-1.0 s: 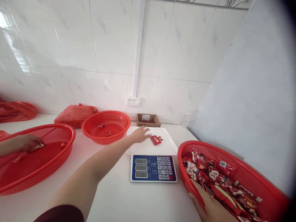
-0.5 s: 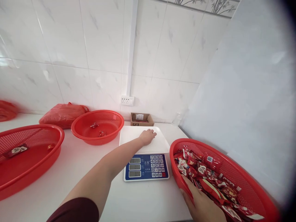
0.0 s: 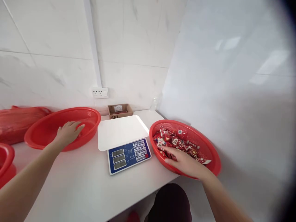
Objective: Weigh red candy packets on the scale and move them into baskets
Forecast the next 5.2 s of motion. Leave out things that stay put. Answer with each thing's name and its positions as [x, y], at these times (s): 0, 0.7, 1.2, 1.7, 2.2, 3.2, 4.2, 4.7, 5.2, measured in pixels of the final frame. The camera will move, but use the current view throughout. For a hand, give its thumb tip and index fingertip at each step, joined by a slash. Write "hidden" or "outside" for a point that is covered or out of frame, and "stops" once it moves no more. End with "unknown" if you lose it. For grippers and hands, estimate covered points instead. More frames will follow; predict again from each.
small dark red candy packet with white lettering: hidden hidden [131, 122] [125, 124] stops
large red snack packet: hidden hidden hidden hidden [164, 130] [154, 120] [116, 136] stops
left hand: [82, 124]/[83, 124] [96, 150]/[98, 148] [96, 151]/[99, 149] [96, 151]/[99, 149] [95, 151]/[98, 149] [94, 151]/[97, 149] [93, 150]/[96, 149] [95, 151]/[99, 149] [109, 148]/[112, 145]
right hand: [165, 157]/[160, 145] [170, 132]/[169, 133] [127, 123]/[126, 121] [156, 124]/[156, 118] [171, 132]/[171, 134] [159, 124]/[158, 122] [134, 125]/[134, 119] [158, 158]/[156, 147] [160, 157]/[156, 147]

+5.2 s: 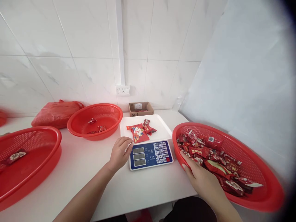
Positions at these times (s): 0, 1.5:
left hand: [132, 144]/[134, 142] [153, 133]/[151, 125]

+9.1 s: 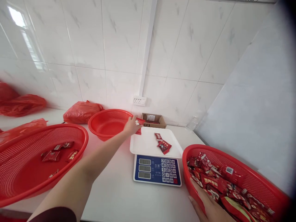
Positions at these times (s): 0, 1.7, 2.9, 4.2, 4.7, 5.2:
left hand: [142, 126]/[137, 117] [127, 131]/[125, 127] [123, 149]/[124, 147] stops
right hand: [197, 195]/[190, 178] [193, 196]/[190, 176] [209, 174]/[207, 169] [163, 142]/[165, 132] unknown

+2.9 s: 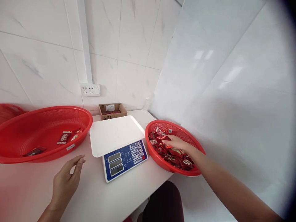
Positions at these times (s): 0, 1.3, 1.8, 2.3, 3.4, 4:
handful of red candy packets: hidden hidden hidden [160, 140] [139, 127] [122, 132]
left hand: [81, 161]/[82, 158] [83, 162]/[85, 159] [85, 162]/[86, 159] [84, 162]/[85, 159] [85, 161]/[87, 159] [85, 162]/[88, 160]
right hand: [162, 142]/[161, 138] [128, 131]/[127, 121] unknown

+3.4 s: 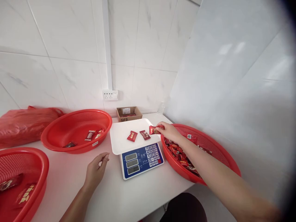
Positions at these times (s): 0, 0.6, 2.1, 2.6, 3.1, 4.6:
handful of red candy packets: [155, 129] [138, 133] stops
left hand: [108, 157]/[109, 155] [107, 157]/[109, 156] [114, 216]/[123, 196] unknown
right hand: [157, 128]/[156, 128] [141, 124]/[140, 124] [180, 166]/[177, 160] stops

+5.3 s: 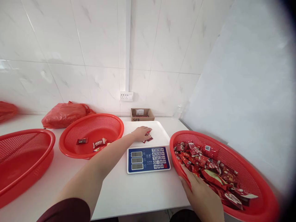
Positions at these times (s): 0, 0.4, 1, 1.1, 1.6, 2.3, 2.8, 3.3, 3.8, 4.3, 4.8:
left hand: [151, 137]/[152, 130] [151, 136]/[147, 129] [148, 135]/[144, 126] [148, 135]/[142, 126] [150, 139]/[147, 129] [149, 139]/[147, 130] [148, 137]/[145, 129] [145, 130]/[145, 129] [141, 127]/[139, 126] [151, 138]/[148, 130] [150, 136]/[147, 131]

